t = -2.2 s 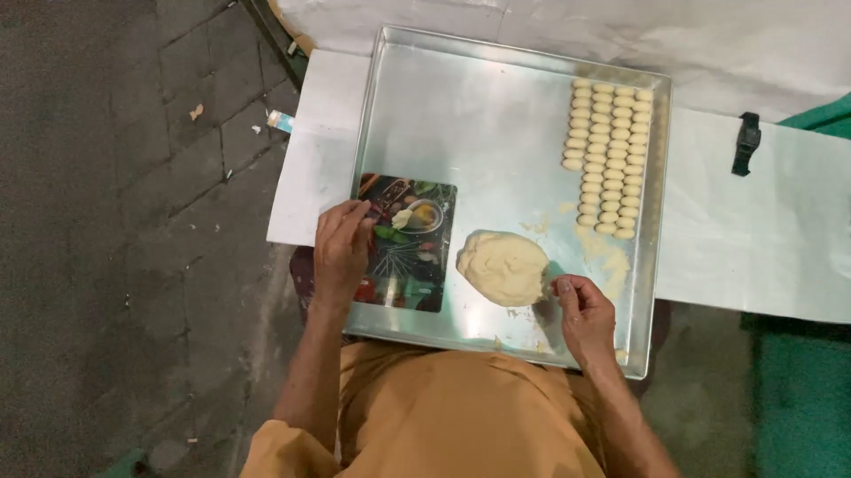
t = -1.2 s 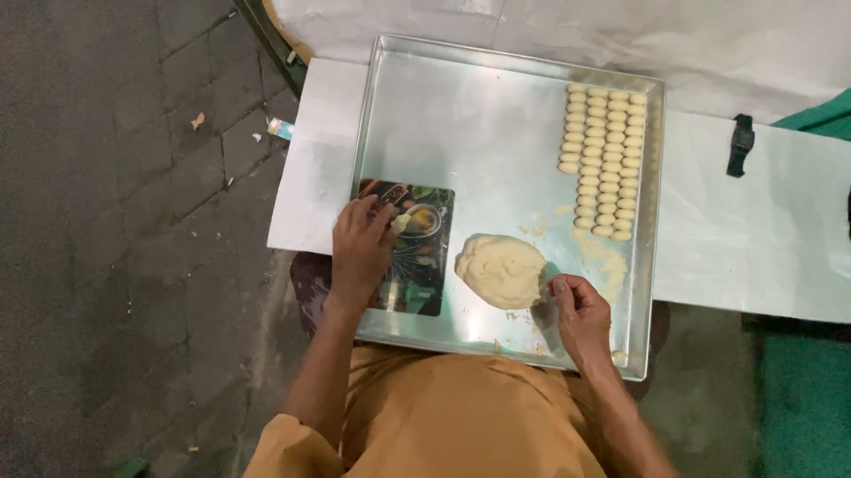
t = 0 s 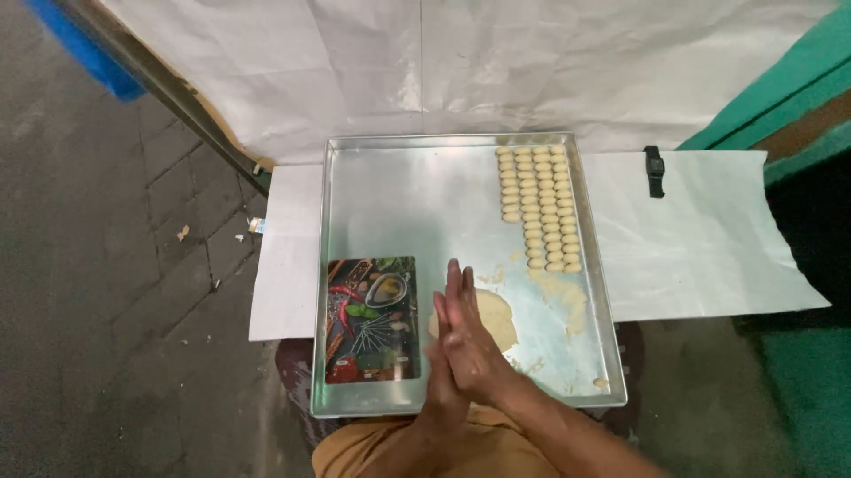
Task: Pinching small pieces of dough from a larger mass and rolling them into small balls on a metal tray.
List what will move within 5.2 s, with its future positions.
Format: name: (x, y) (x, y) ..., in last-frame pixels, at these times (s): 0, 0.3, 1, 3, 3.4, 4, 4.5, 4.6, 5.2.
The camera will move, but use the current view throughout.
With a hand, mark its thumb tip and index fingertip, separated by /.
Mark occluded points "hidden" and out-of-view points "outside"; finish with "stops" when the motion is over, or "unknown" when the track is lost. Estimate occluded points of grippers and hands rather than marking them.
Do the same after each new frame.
left hand: (401, 347)/(424, 285) (400, 326)/(422, 277) (361, 347)/(408, 274) (400, 431)/(477, 383) (401, 391)/(419, 318) (361, 340)/(397, 271) (363, 324)/(401, 263) (374, 331)/(411, 273) (385, 333)/(431, 279)
right hand: (451, 333)/(455, 270) (429, 387)/(437, 300) (410, 391)/(447, 285) (416, 398)/(431, 288) (421, 416)/(409, 346) (440, 390)/(447, 298) (436, 414)/(440, 312) (434, 434)/(415, 346) (432, 345)/(462, 274)

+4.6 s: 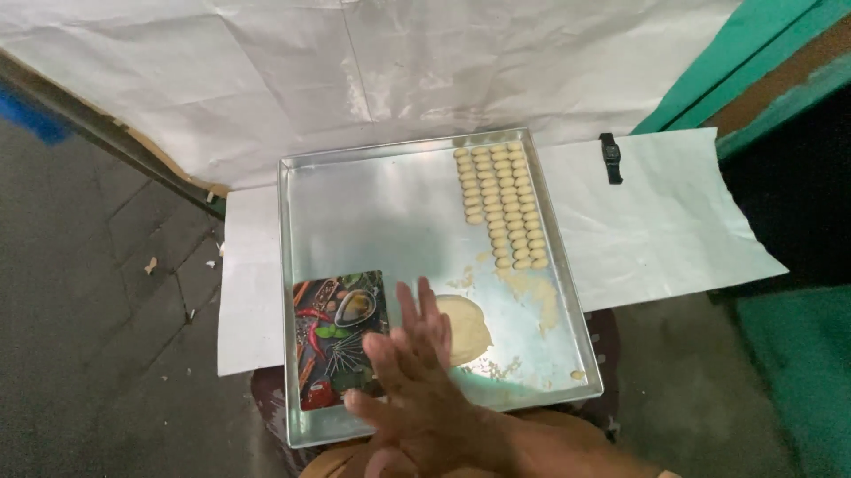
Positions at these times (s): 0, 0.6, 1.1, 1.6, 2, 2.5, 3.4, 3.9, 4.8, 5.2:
left hand: (334, 359)/(369, 293) (346, 360)/(389, 298) (323, 348)/(361, 289) (335, 358)/(358, 301) (325, 337)/(356, 279) (324, 344)/(355, 279) (428, 319)/(415, 286) (356, 428)/(396, 331) (348, 362)/(385, 302) (354, 369)/(384, 315)
right hand: (384, 471)/(359, 381) (389, 369)/(410, 295) (382, 437)/(383, 317) (372, 473)/(341, 368) (376, 446)/(357, 345) outside/(313, 387) (365, 397)/(372, 317) (356, 400)/(362, 305) (375, 404)/(364, 305) (362, 370)/(351, 321)

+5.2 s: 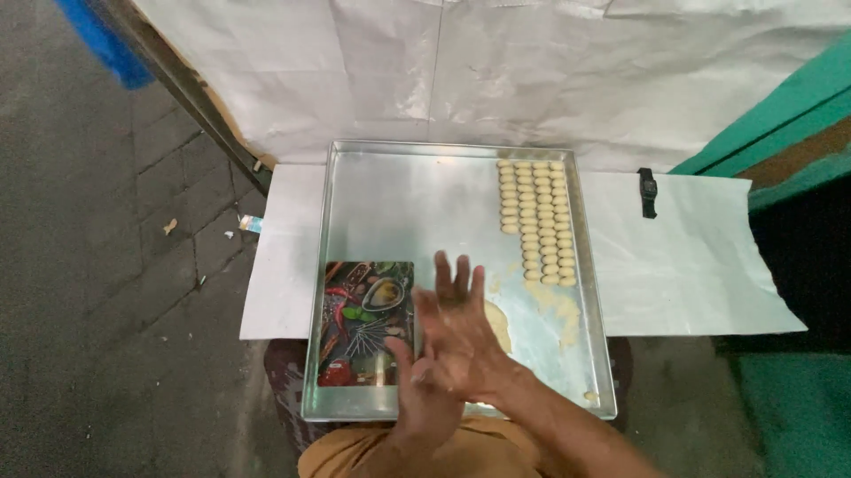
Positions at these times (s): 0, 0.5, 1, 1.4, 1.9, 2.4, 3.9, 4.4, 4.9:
small dough piece: hidden hidden hidden (439, 334) (501, 268) (508, 236) stops
small dough piece: hidden hidden hidden hidden hidden hidden (505, 352) (536, 358) (444, 347)
left hand: (391, 346)/(425, 298) (389, 323)/(438, 272) (400, 318)/(449, 285) (384, 303)/(428, 278) (364, 312)/(399, 280) (337, 340)/(369, 303) (484, 361)/(491, 339) (508, 371)/(508, 339) (445, 351)/(445, 329)
right hand: (408, 344)/(413, 293) (426, 326)/(430, 255) (421, 354)/(412, 277) (446, 338)/(445, 299) (502, 278)/(501, 265) (509, 237)/(511, 233) (505, 357)/(507, 343) (543, 361)/(541, 351) (470, 346)/(469, 338)

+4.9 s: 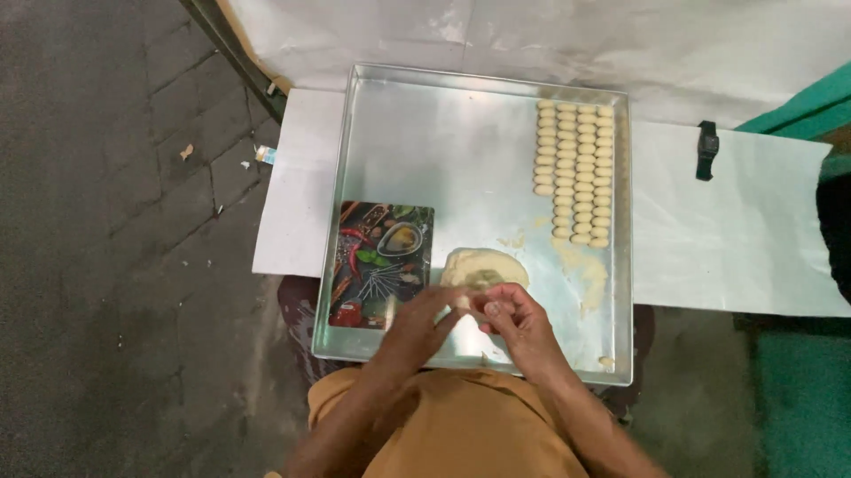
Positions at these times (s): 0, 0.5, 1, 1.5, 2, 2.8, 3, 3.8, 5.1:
small dough piece: (463, 303) (386, 240) (382, 242) (382, 242) (382, 242) (478, 303) hidden hidden hidden
left hand: (463, 307)/(464, 284) (387, 243)/(382, 228) (351, 244)/(347, 228) (356, 243)/(355, 230) (357, 243)/(357, 230) (459, 300)/(469, 301) (442, 293)/(453, 267) (431, 372)/(464, 295) (428, 292)/(475, 230)
right hand: (489, 305)/(489, 296) (539, 295)/(535, 286) (551, 287)/(544, 284) (550, 292)/(542, 290) (548, 291)/(539, 292) (486, 289)/(468, 296) (470, 303)/(463, 287) (435, 331)/(487, 262) (438, 321)/(466, 250)

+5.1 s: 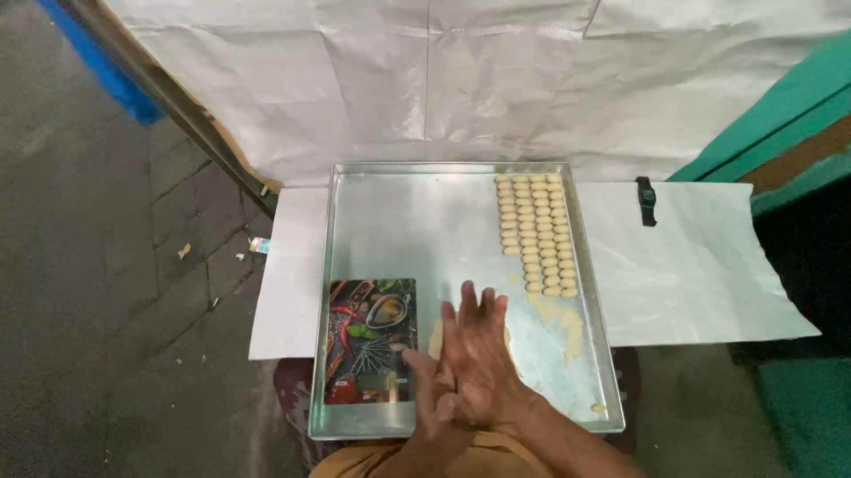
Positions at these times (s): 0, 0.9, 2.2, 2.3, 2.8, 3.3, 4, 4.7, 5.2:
left hand: (407, 353)/(443, 293) (398, 349)/(442, 303) (387, 348)/(422, 294) (409, 352)/(436, 302) (395, 347)/(434, 298) (419, 416)/(429, 324) (415, 345)/(432, 294) (401, 343)/(436, 294) (412, 347)/(439, 290)
right hand: (424, 382)/(439, 311) (431, 433)/(433, 318) (434, 414)/(442, 317) (435, 462)/(420, 363) (421, 454)/(415, 366) (436, 387)/(452, 302) (433, 465)/(421, 352) (442, 413)/(442, 316) (446, 470)/(426, 359)

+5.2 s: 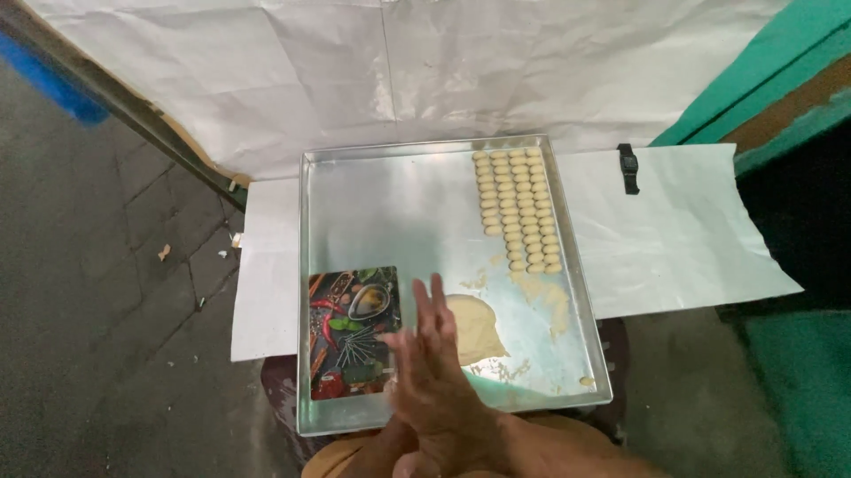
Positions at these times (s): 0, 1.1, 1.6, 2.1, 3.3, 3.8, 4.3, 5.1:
left hand: (383, 341)/(409, 280) (421, 368)/(424, 300) (476, 355)/(470, 329) (401, 328)/(449, 291) (351, 344)/(394, 288) (380, 352)/(403, 294) (443, 319)/(453, 289) (365, 377)/(397, 289)
right hand: (409, 474)/(389, 357) (430, 402)/(436, 305) (414, 369)/(405, 300) (420, 358)/(422, 281) (417, 383)/(426, 297) (403, 456)/(376, 337) (397, 422)/(383, 352) (364, 454)/(368, 313)

